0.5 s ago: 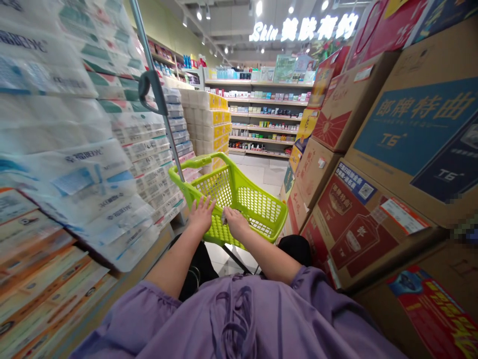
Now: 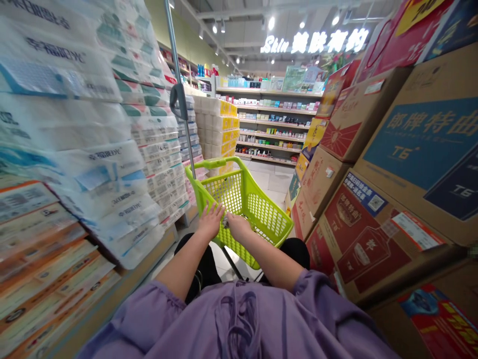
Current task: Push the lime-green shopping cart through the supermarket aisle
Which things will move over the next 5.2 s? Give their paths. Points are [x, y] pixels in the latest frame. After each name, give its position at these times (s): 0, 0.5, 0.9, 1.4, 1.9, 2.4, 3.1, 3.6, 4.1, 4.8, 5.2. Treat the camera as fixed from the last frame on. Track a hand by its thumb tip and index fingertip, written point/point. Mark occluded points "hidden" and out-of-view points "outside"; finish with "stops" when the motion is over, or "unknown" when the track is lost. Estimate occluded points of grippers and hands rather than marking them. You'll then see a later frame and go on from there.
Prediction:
crumpled white wipe: [226, 221] [234, 226] [243, 231] [253, 231] [262, 230] [246, 240] [250, 238] [253, 239] [251, 238] [246, 227] [231, 225]
left hand: [215, 220]/[225, 209] [223, 225]/[236, 212] [229, 223]/[240, 211] [228, 223]/[238, 214] [241, 230]/[238, 232] [237, 232]/[237, 232] [235, 230]/[233, 233] [235, 230]/[233, 235] [230, 230]/[230, 235] [239, 232]/[237, 235] [233, 228]/[231, 225]
right hand: [230, 228]/[226, 219] [239, 228]/[234, 220] [248, 234]/[244, 229] unknown

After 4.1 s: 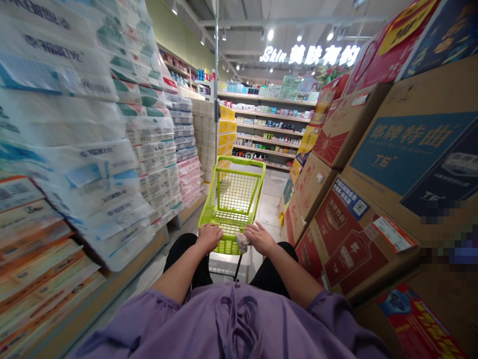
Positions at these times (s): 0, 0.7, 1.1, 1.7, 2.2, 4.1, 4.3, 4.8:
lime-green shopping cart: [232, 205] [233, 206] [229, 206] [231, 209] [233, 211] [238, 218] stops
crumpled white wipe: [242, 240] [237, 230] [223, 227] [225, 223] [225, 223] hidden [256, 219] [259, 216]
left hand: [221, 232]/[221, 238] [230, 234]/[228, 238] [225, 230]/[222, 227] [211, 229]/[203, 223] [209, 229]/[204, 225] [215, 231]/[212, 227] stops
right hand: [247, 239]/[243, 238] [247, 228]/[238, 222] [231, 228]/[225, 223] [234, 223]/[226, 215] [235, 224]/[229, 221] unknown

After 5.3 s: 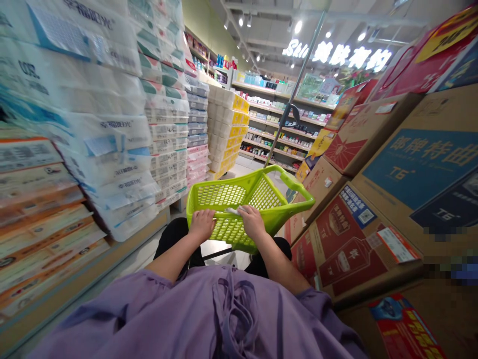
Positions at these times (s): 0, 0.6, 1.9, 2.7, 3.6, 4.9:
crumpled white wipe: [235, 210] [248, 211] [218, 213] [234, 197] [231, 207] [242, 212]
left hand: [215, 220]/[215, 214] [245, 219]/[249, 207] [214, 208]/[211, 212] [230, 204]/[234, 197] [231, 218]/[231, 208] [238, 219]/[238, 210]
right hand: [245, 217]/[238, 211] [248, 218]/[248, 203] [254, 221]/[253, 209] [254, 222]/[252, 209] [254, 223]/[252, 209] [253, 214]/[250, 214]

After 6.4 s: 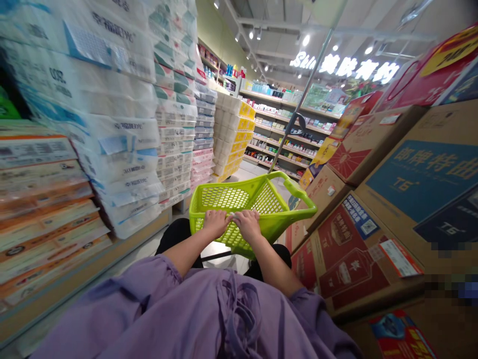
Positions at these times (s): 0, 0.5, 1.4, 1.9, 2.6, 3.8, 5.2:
lime-green shopping cart: [243, 210] [243, 210] [243, 211] [242, 208] [239, 207] [228, 199] [243, 208]
crumpled white wipe: [232, 216] [240, 217] [264, 212] [278, 209] [273, 212] [262, 194] [245, 203]
left hand: [231, 217]/[225, 217] [237, 221]/[236, 214] [234, 225]/[236, 211] [225, 211]/[226, 201] [262, 220]/[262, 210] [268, 207]/[254, 207] [238, 208]/[229, 214]
right hand: [239, 216]/[238, 216] [244, 214]/[245, 218] [267, 213]/[265, 215] [284, 208]/[283, 212] [279, 210]/[278, 215] [266, 196]/[262, 196] [251, 201]/[252, 203]

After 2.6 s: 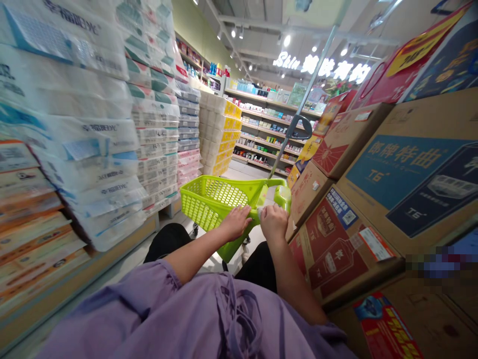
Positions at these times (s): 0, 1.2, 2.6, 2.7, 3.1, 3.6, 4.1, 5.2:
lime-green shopping cart: [228, 207] [216, 201] [230, 208] [233, 208] stops
crumpled white wipe: [261, 210] [250, 193] [232, 203] [261, 211] [243, 201] [257, 197] [237, 205] [251, 203]
left hand: [251, 219]/[251, 209] [256, 206]/[242, 207] [225, 209]/[217, 216] [229, 211]/[222, 217] [227, 202]/[222, 208] [227, 202]/[222, 208] [227, 204]/[222, 209] [223, 198]/[219, 204]
right hand: [267, 208]/[266, 213] [254, 194]/[250, 195] [239, 201]/[239, 202] [231, 206]/[232, 209] [247, 203]/[244, 201] [258, 199]/[257, 194] [239, 196]/[237, 186] [252, 198]/[250, 197]

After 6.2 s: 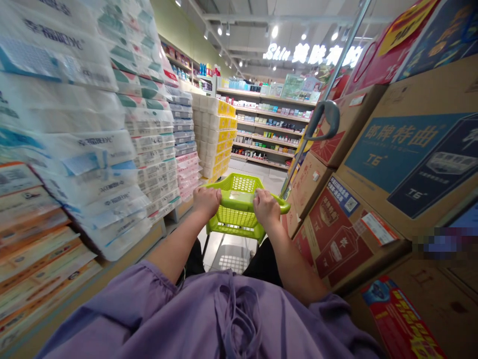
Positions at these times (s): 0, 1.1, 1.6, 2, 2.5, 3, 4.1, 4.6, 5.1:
crumpled white wipe: [256, 198] [236, 195] [256, 201] [232, 194] [249, 198] [260, 200] [250, 199] [245, 197] [234, 202]
left hand: [220, 190]/[216, 197] [221, 192]/[219, 197] [221, 192]/[219, 197] [221, 191]/[219, 196] [221, 192]/[219, 197] [217, 192]/[215, 196] [244, 199]/[244, 200] [237, 192]/[236, 196] [227, 196]/[227, 201]
right hand: [257, 196]/[255, 191] [232, 196]/[231, 188] [253, 197]/[253, 189] [230, 198]/[228, 190] [248, 198]/[247, 190] [261, 198]/[261, 197] [249, 201]/[248, 196] [244, 197]/[244, 196] [235, 201]/[233, 196]

